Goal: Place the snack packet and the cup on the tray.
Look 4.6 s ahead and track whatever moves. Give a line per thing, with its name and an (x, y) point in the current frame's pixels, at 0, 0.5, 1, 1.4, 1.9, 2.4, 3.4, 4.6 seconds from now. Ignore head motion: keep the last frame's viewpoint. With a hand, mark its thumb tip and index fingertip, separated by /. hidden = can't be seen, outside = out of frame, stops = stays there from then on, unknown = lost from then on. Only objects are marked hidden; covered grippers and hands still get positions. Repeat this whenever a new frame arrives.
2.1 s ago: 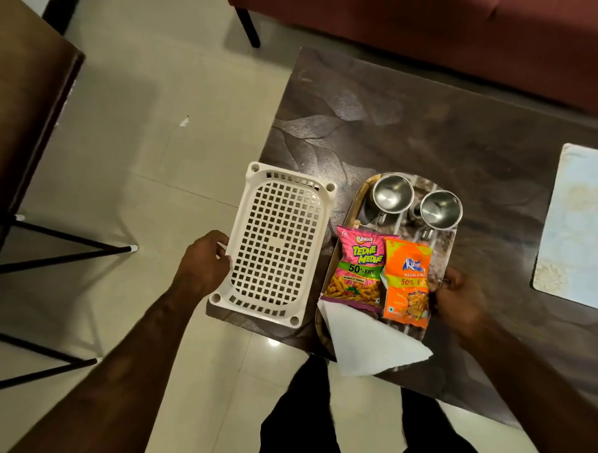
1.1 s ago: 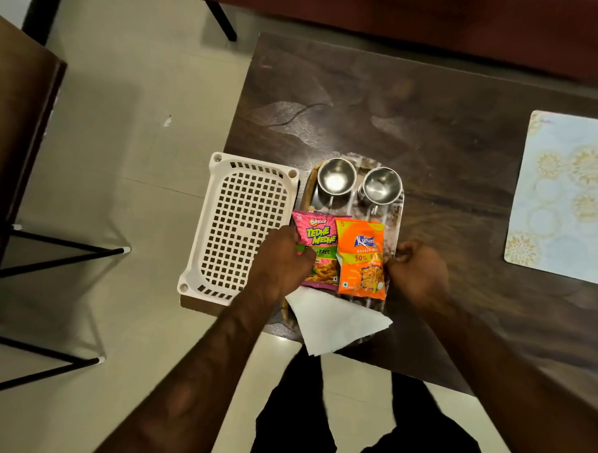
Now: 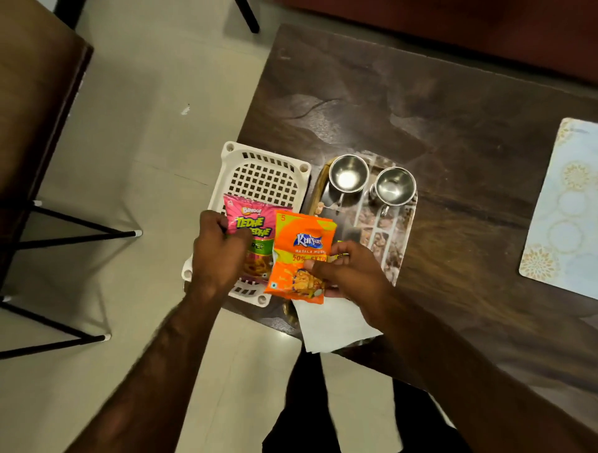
pink Tedhe Medhe snack packet: (250, 235) (220, 232) (211, 234) stops
orange Kurkure snack packet: (302, 256) (262, 231) (267, 224) (267, 224) (267, 224) (267, 224) (270, 227) (334, 244)
folded white paper napkin: (332, 324) (332, 324) (332, 324) (332, 324) (332, 324) (335, 312) stops
left hand: (241, 233)/(228, 228) (204, 240)/(189, 219) (354, 201)/(341, 154) (355, 197)/(346, 153) (326, 291)/(334, 269) (315, 289)/(323, 271) (260, 218)/(250, 194) (321, 221)/(323, 212)
right hand: (303, 262)/(323, 253) (288, 238)/(306, 230) (382, 207)/(419, 175) (377, 202)/(406, 169) (379, 294)/(371, 283) (361, 313)/(356, 294) (285, 245)/(285, 229) (356, 220)/(363, 224)

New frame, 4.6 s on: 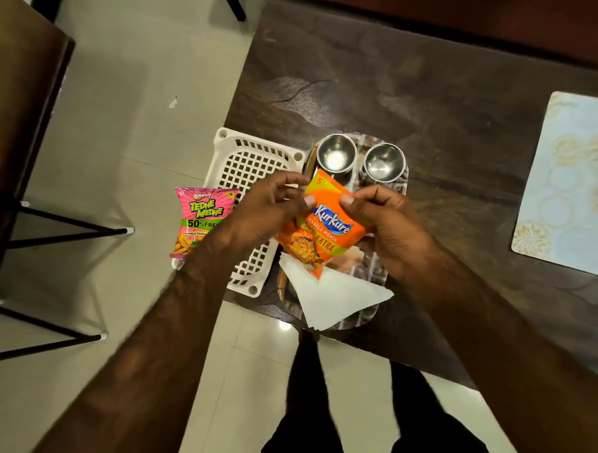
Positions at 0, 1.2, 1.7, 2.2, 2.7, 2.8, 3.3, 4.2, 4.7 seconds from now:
pink Tedhe Medhe snack packet: (202, 220) (202, 220) (202, 220) (209, 224) (285, 237) (295, 233) (314, 221) stops
orange Kurkure snack packet: (322, 224) (370, 249) (364, 234) stops
left hand: (308, 202)/(310, 193) (339, 253)/(336, 256) (275, 225)/(272, 210) (217, 227)/(184, 220) (285, 255)/(267, 231) (297, 245)/(276, 222) (320, 223)/(303, 214) (241, 301)/(233, 275) (241, 322)/(240, 309)
right hand: (343, 198)/(350, 202) (392, 227)/(400, 214) (396, 216)/(412, 199) (364, 231)/(355, 223) (361, 245)/(354, 235) (369, 247)/(364, 238) (390, 251)/(387, 240) (400, 234)/(402, 218) (413, 145)/(412, 132)

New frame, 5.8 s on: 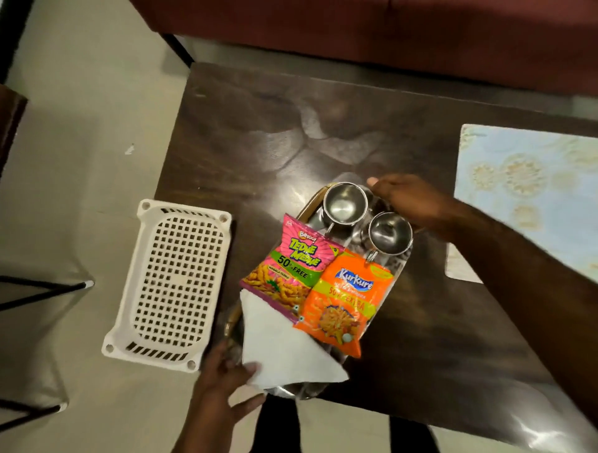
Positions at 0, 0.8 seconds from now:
pink Tedhe Medhe snack packet: (293, 266) (561, 191)
orange Kurkure snack packet: (345, 302) (573, 255)
printed serving tray: (320, 285) (580, 226)
steel cup with handle: (345, 204) outside
steel cup with handle: (390, 234) outside
folded white paper napkin: (280, 350) (486, 226)
left hand: (257, 362)/(240, 331) (498, 204)/(492, 184)
right hand: (376, 178)/(374, 200) outside

